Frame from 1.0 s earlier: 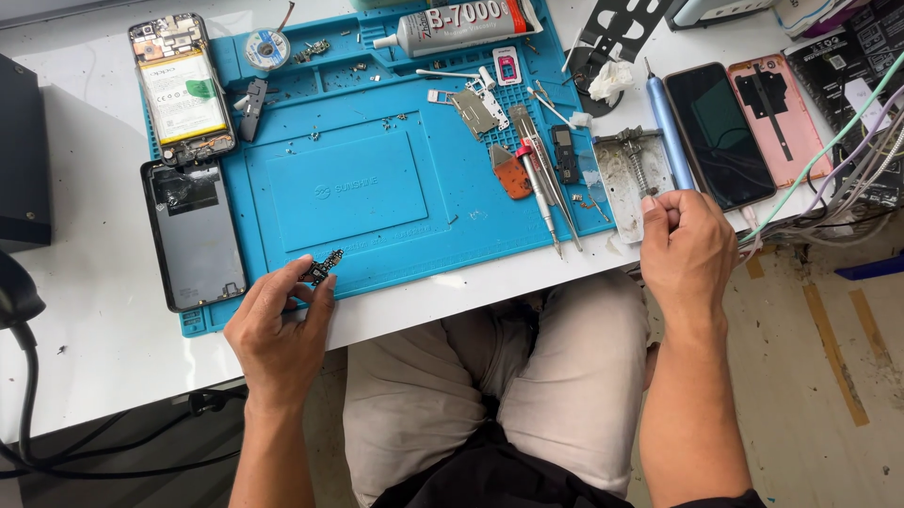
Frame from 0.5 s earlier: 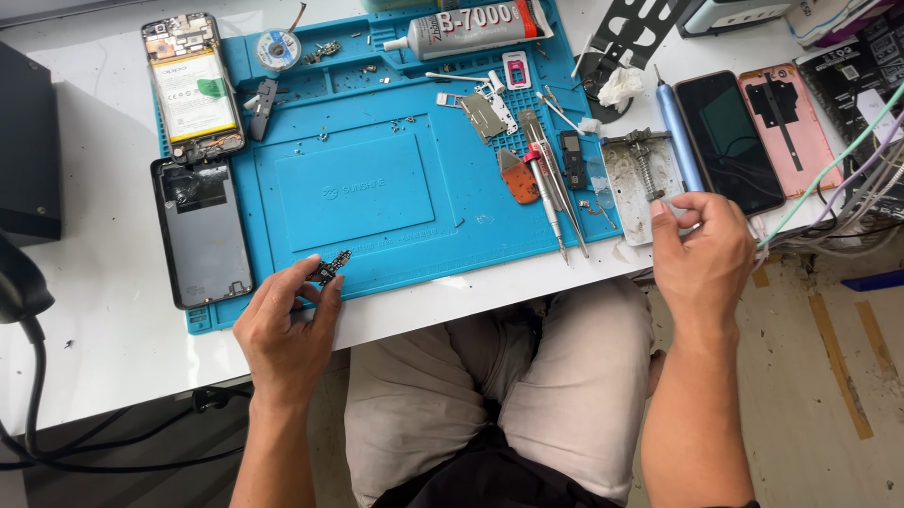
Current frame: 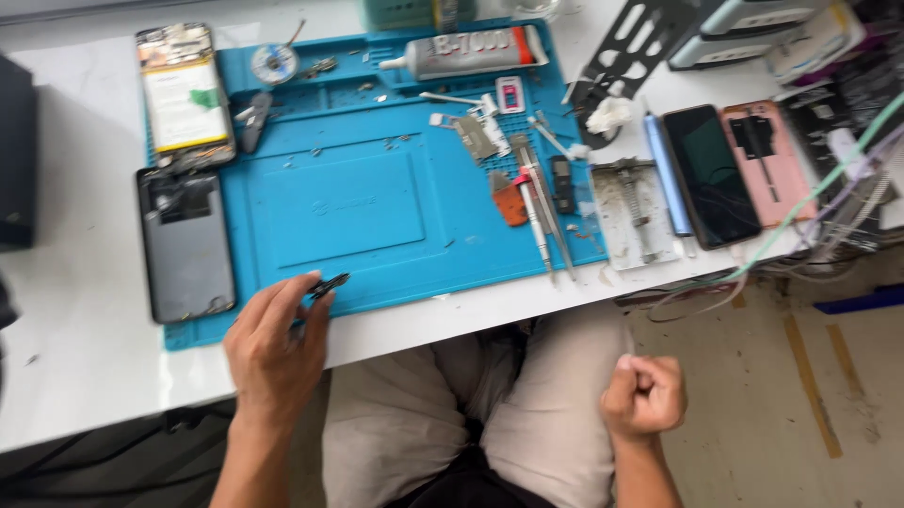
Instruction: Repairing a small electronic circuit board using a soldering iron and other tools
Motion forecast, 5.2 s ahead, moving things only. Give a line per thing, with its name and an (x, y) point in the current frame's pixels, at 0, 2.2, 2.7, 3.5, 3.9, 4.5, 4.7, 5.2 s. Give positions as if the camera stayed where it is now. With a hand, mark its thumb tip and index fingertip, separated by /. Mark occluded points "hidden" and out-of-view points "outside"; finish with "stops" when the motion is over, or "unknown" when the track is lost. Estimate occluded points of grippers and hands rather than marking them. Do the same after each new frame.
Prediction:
small black circuit board: (326, 285) (327, 267) (343, 152) (409, 175) (401, 171) (417, 195) (395, 202) (387, 202)
green and black soldering iron: hidden hidden hidden (610, 222) (572, 235) (514, 253) (483, 253) (458, 259)
left hand: (326, 292)/(316, 276) (323, 272)/(320, 252) (337, 158)/(338, 148) (410, 194)/(401, 163) (399, 184)/(399, 155) (417, 208)/(413, 186) (393, 212)/(387, 192) (381, 206)/(370, 204)

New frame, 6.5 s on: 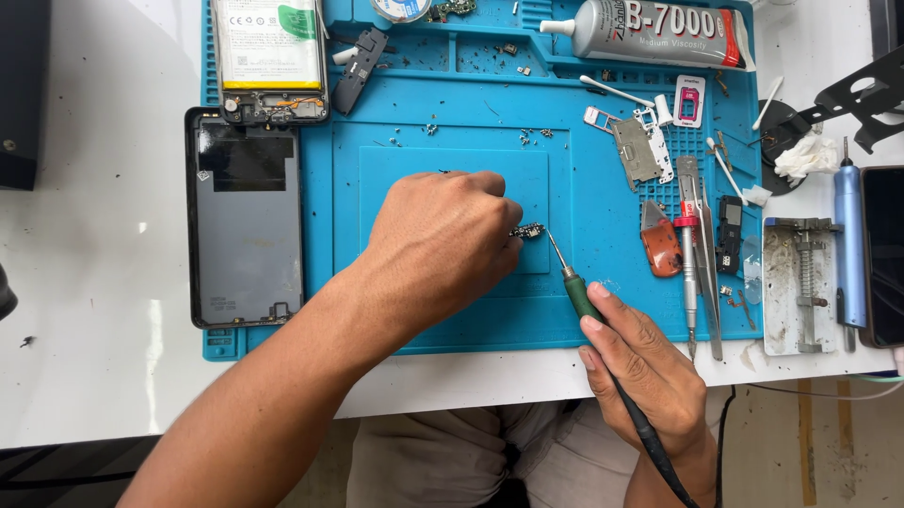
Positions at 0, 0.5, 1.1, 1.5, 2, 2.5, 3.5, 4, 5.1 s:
small black circuit board: (525, 231) (525, 230) (527, 231) (527, 231) (527, 232) (528, 233) (528, 233) (530, 232) (497, 237)
green and black soldering iron: (600, 343) (595, 341) (593, 341) (593, 340) (593, 341) (595, 341) (597, 343) (601, 342) (620, 358)
left hand: (503, 230)/(480, 247) (504, 230)/(478, 251) (501, 229)/(479, 249) (498, 228)/(480, 250) (499, 228)/(479, 251) (500, 230)/(480, 250) (494, 229)/(481, 252) (498, 230)/(485, 249) (489, 261)/(480, 234)
right hand: (584, 352)/(591, 322) (578, 349)/(583, 322) (576, 349)/(581, 322) (577, 348)/(582, 320) (578, 348)/(583, 321) (579, 349)/(585, 321) (582, 351)/(588, 321) (586, 350)/(592, 320) (602, 348)/(620, 330)

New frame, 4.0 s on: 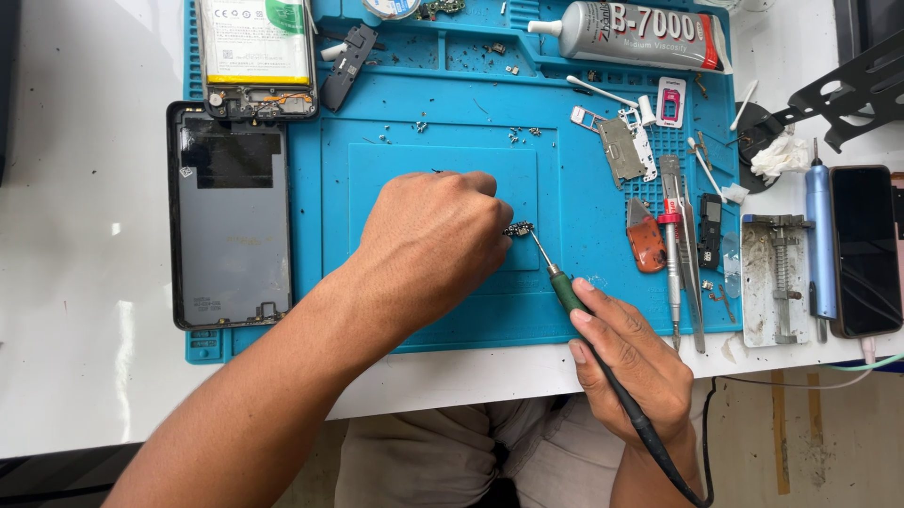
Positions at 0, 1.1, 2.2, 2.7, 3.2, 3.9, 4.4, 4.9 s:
small black circuit board: (517, 229) (484, 234) (503, 239) (503, 241) (511, 237) stops
green and black soldering iron: (588, 336) (606, 351) (617, 353) (620, 351) (632, 347) (587, 339) stops
left hand: (486, 227)/(473, 246) (476, 258)/(467, 232) (504, 257)/(482, 236) (505, 255)/(484, 237) (506, 254)/(488, 241) (497, 249)/(471, 239) stops
right hand: (574, 344)/(579, 314) (589, 341)/(607, 323) (603, 351)/(615, 329) (616, 359)/(610, 329) (628, 382)/(616, 322) (576, 346)/(575, 319) stops

